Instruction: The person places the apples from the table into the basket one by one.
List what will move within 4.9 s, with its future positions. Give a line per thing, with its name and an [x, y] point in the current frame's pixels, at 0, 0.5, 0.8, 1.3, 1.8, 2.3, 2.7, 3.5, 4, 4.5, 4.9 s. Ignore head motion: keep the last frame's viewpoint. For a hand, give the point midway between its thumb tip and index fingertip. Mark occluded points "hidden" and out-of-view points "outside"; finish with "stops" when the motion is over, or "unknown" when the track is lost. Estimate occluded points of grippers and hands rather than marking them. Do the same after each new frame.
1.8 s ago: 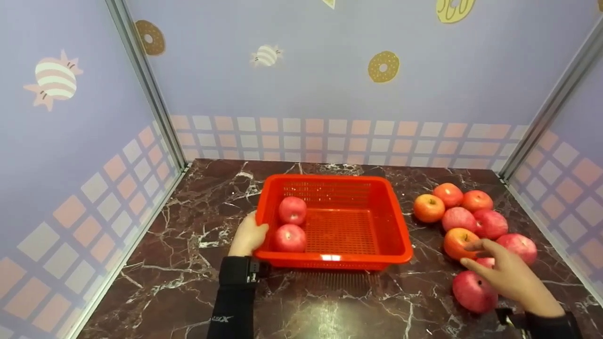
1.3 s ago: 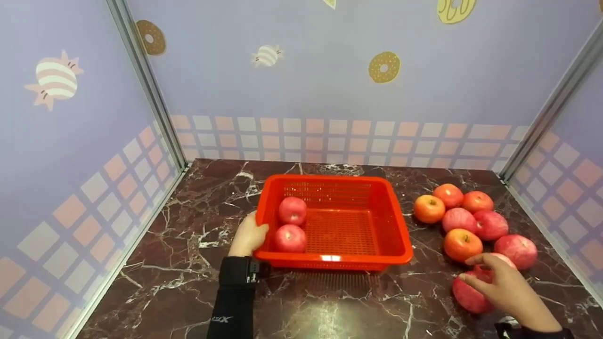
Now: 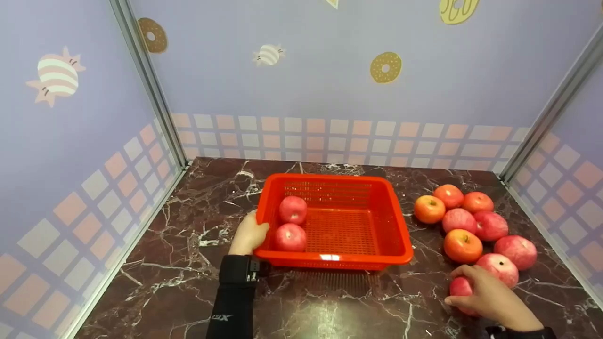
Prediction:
pinkish-red apple: [469, 295] [469, 294] [469, 294] [470, 292] [471, 290] [467, 281] [463, 272] [446, 242] [431, 226] [411, 214] [386, 206]
right hand: [443, 287] [444, 285] [444, 284] [446, 282] [447, 278] [442, 269] [438, 259] [423, 231] [409, 216] [390, 204] [368, 198]

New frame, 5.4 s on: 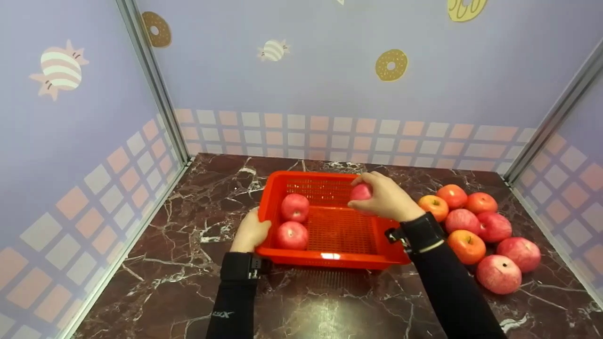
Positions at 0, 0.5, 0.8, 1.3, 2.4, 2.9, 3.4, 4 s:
pinkish-red apple: [366, 199] [345, 197] [336, 200] [327, 205] [326, 213] stops
right hand: [347, 192] [328, 191] [320, 194] [311, 202] [309, 209] [309, 208] [308, 205] [316, 196]

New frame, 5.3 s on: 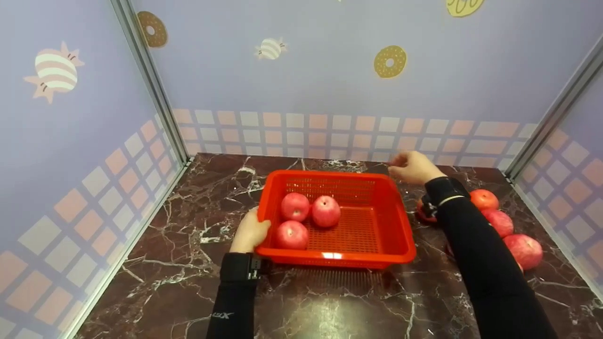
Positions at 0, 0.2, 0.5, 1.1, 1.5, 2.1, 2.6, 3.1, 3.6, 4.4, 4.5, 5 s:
yellow-orange apple: [429, 209] [429, 209] [429, 209] [429, 209] [428, 209] [427, 210] [426, 211] [425, 211] [427, 206] [421, 181] [419, 178] [395, 179]
right hand: [387, 166] [399, 171] [415, 180] [417, 193] [417, 195] [412, 199] [406, 204] [406, 202] [411, 194] [405, 175] [402, 173] [378, 173]

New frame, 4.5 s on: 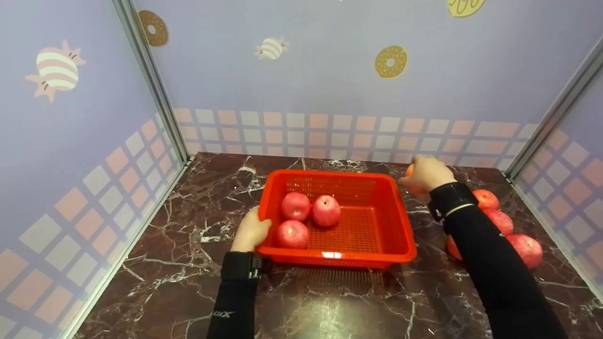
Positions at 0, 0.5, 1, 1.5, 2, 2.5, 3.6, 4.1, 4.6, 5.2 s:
yellow-orange apple: [420, 178] [396, 178] [373, 190] [349, 213] [334, 226] [327, 234] stops
right hand: [403, 173] [378, 173] [354, 184] [331, 209] [318, 226] [312, 237] [314, 235] [314, 235] [316, 229] [326, 214]

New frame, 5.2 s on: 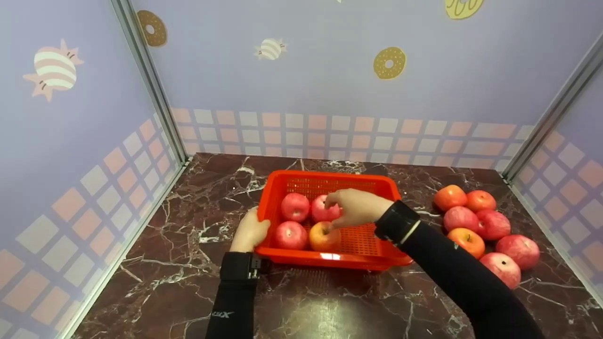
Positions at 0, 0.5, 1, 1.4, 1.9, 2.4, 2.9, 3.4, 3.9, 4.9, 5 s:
right hand: [325, 214] [350, 205] [387, 201] [422, 212] [453, 222] [453, 230] [446, 230] [447, 229] [450, 228] [447, 224] [446, 225]

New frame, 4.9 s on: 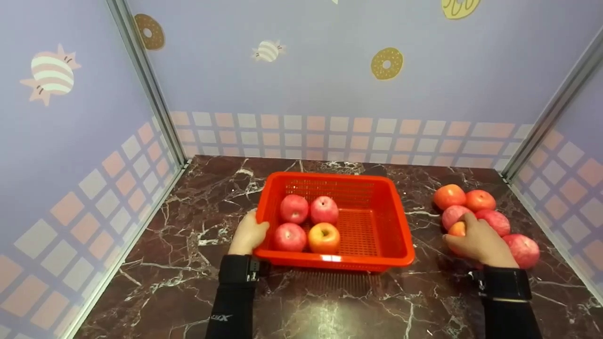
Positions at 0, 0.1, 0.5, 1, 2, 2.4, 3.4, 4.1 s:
yellow-orange apple: [464, 237] [463, 237] [460, 234] [450, 220] [399, 190] [373, 190] [354, 206] [354, 213]
right hand: [446, 225] [445, 225] [441, 223] [433, 208] [382, 183] [356, 184] [340, 202] [338, 209]

